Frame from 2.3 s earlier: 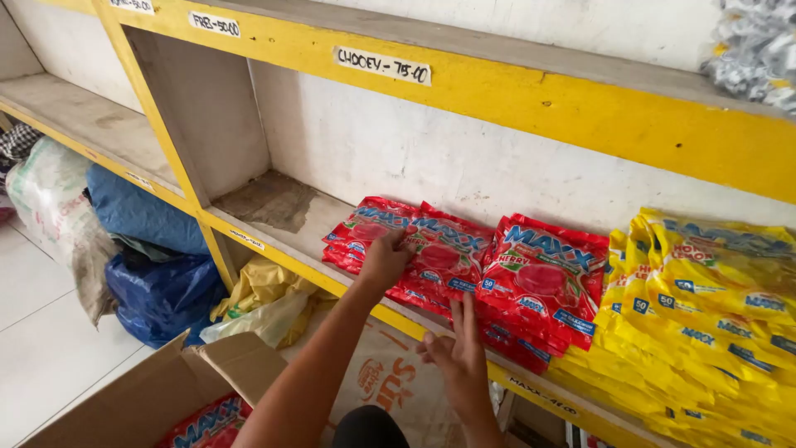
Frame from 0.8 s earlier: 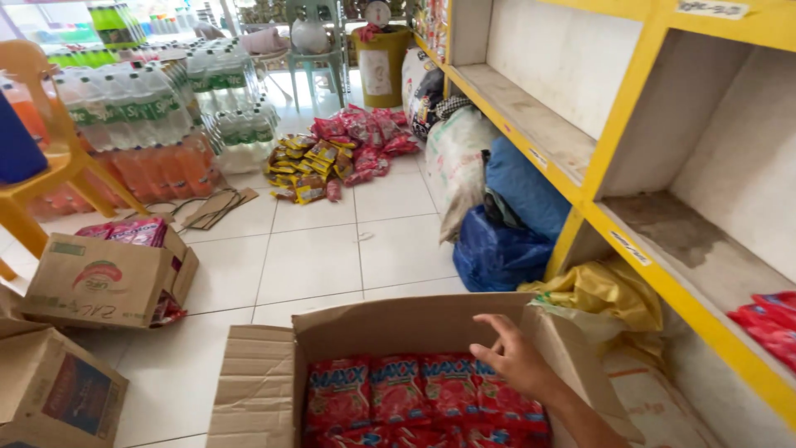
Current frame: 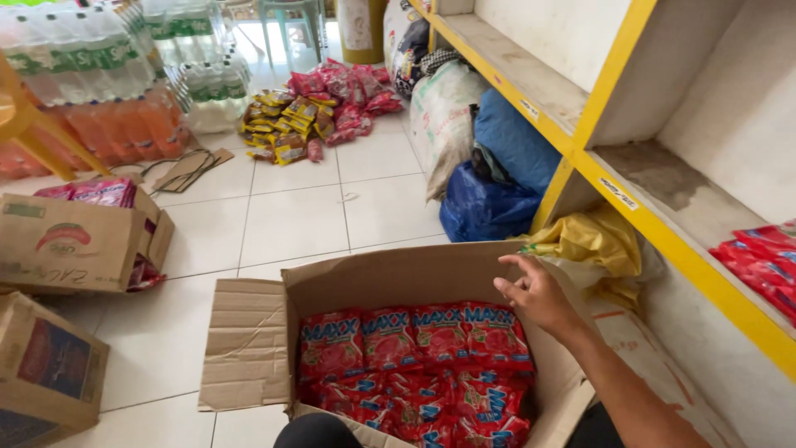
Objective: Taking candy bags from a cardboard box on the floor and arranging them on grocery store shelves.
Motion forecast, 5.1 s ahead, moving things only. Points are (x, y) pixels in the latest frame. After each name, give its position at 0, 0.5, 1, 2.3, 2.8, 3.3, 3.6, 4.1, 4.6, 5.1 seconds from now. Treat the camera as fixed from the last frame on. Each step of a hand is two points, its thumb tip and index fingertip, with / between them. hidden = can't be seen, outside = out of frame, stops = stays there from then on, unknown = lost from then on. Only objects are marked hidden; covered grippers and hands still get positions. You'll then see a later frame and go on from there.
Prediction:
red Maxx candy bag: hidden hidden hidden (407, 278) (453, 306) (470, 300) (462, 289) (455, 283) (604, 209) outside
right hand: (497, 283)/(501, 262) (478, 284)/(479, 263) (449, 330)/(447, 310) (417, 281)/(411, 262) (465, 298)/(461, 281) (491, 262)/(480, 264) (490, 253)/(476, 257) (478, 275)/(469, 287) (611, 246)/(610, 229) outside

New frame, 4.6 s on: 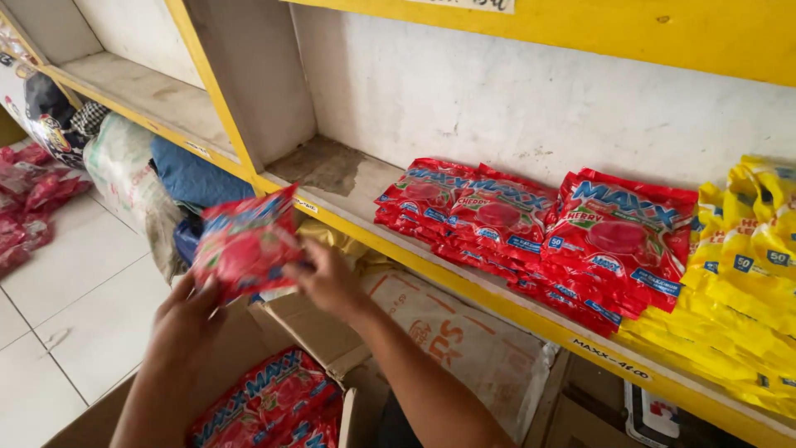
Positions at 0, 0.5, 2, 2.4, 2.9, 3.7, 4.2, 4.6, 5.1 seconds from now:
red Maxx candy bag: (249, 245) (414, 164) (443, 165) stops
red Maxx candy bag: hidden hidden hidden hidden hidden outside outside (161, 447) outside
left hand: (209, 281)/(210, 264) (375, 166)/(375, 156) (181, 383)/(184, 379) outside outside outside outside/(90, 440) outside/(163, 440) outside
right hand: (283, 271)/(281, 251) (425, 188)/(456, 167) (203, 369)/(219, 351) outside outside outside (186, 374)/(185, 366) outside/(149, 425) outside

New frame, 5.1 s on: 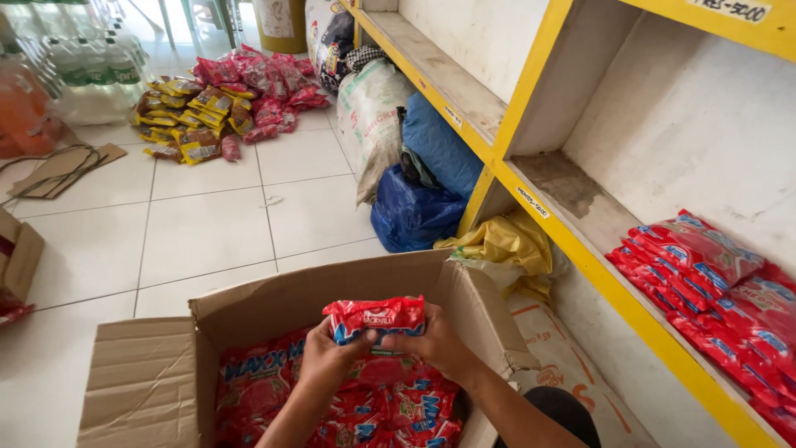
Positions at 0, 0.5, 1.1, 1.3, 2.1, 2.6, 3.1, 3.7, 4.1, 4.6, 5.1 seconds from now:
red Maxx candy bag: (376, 326) (388, 346) (377, 351) (383, 344) (382, 307) (390, 309) (415, 322) (671, 288) (746, 298) (755, 301) outside
left hand: (375, 332)/(366, 317) (368, 320)/(372, 319) (339, 302)/(346, 319) (338, 302)/(344, 321) (370, 324)/(359, 317) (370, 315)/(370, 318) (390, 331)/(392, 323) (655, 288)/(661, 262) (726, 269)/(728, 253) (746, 273)/(751, 265) (631, 309)/(640, 297)
right hand: (385, 341)/(383, 318) (402, 315)/(396, 319) (409, 308)/(403, 316) (417, 295)/(409, 307) (401, 314)/(392, 312) (406, 325)/(396, 307) (464, 333)/(454, 319) (739, 356)/(747, 320) (791, 360)/outside (733, 380)/(787, 366) (640, 350)/(650, 320)

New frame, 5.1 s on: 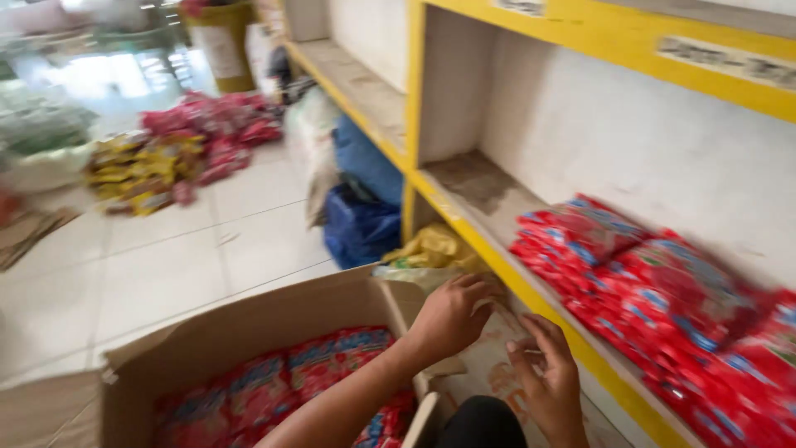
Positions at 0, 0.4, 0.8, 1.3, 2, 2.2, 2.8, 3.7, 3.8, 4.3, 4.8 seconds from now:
red Maxx candy bag: hidden hidden hidden hidden (175, 438) (149, 400) (219, 339) (251, 326) (258, 324) (264, 336) (357, 335)
left hand: (490, 309)/(496, 295) (284, 341)/(286, 330) (209, 378)/(208, 372) (200, 409)/(196, 409) (195, 366)/(229, 384) (165, 362)/(223, 350) (194, 335)/(265, 308) (229, 322)/(260, 314) (259, 331)/(271, 316) (240, 319)/(266, 321) (336, 373)/(344, 357)
right hand: (512, 347)/(523, 315) (328, 340)/(330, 321) (250, 378)/(257, 369) outside (200, 420)/(189, 426) (155, 392)/(146, 355) (228, 334)/(246, 277) (268, 322)/(284, 298) (268, 322)/(289, 292) (296, 344)/(305, 316) (387, 374)/(383, 346)

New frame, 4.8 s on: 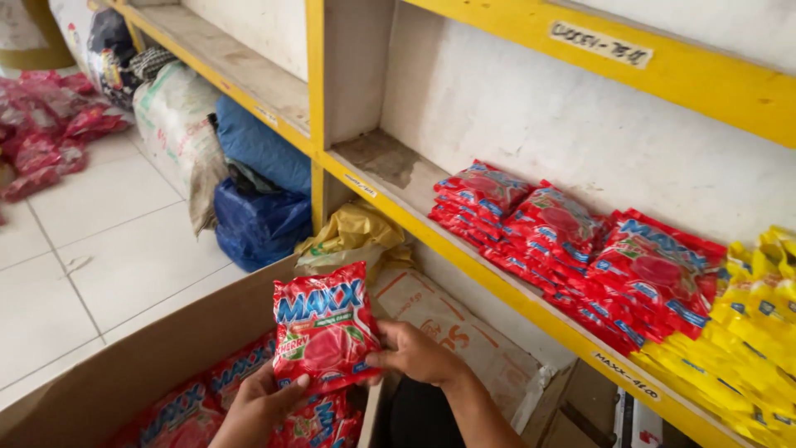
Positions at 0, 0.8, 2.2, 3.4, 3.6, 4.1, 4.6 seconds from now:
red Maxx candy bag: (323, 330) (475, 177) (506, 170) stops
red Maxx candy bag: hidden hidden hidden (210, 401) (203, 397) (179, 338) (232, 339)
left hand: (304, 375)/(305, 357) (446, 163)/(449, 165) (317, 262)/(316, 267) (190, 400)/(169, 405) (187, 394)/(169, 396) (174, 353)/(187, 345) (213, 349)/(201, 334)
right hand: (365, 358)/(351, 334) (501, 195)/(523, 164) (359, 265)/(361, 259) (222, 377)/(239, 372) (204, 390)/(211, 381) (199, 334)/(191, 310) (252, 325)/(260, 328)

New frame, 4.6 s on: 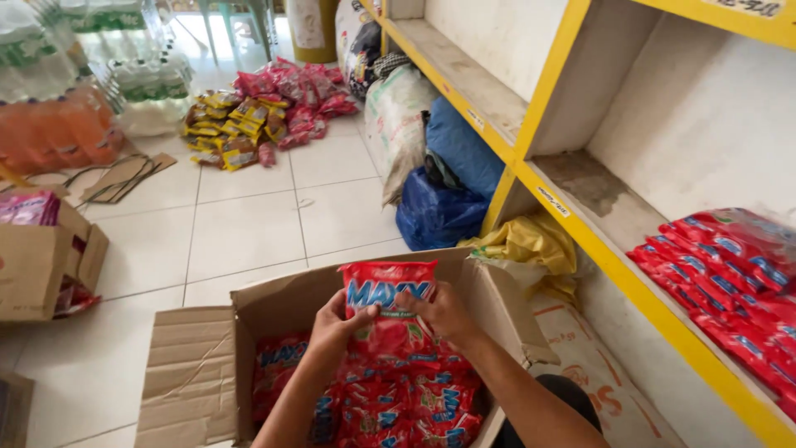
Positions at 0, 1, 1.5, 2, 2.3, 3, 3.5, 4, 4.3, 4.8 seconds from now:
red Maxx candy bag: (388, 305) (384, 324) (380, 316) (414, 294) (577, 301) outside outside outside outside outside
left hand: (376, 307)/(369, 290) (335, 295)/(353, 309) (360, 323)/(365, 320) (395, 332)/(386, 296) (538, 334)/(527, 294) outside outside outside outside (653, 376)/(649, 370)
right hand: (405, 300)/(409, 306) (417, 276)/(400, 291) (423, 278)/(415, 301) (475, 340)/(460, 302) (632, 381)/(621, 339) outside outside outside outside (713, 404)/(711, 392)

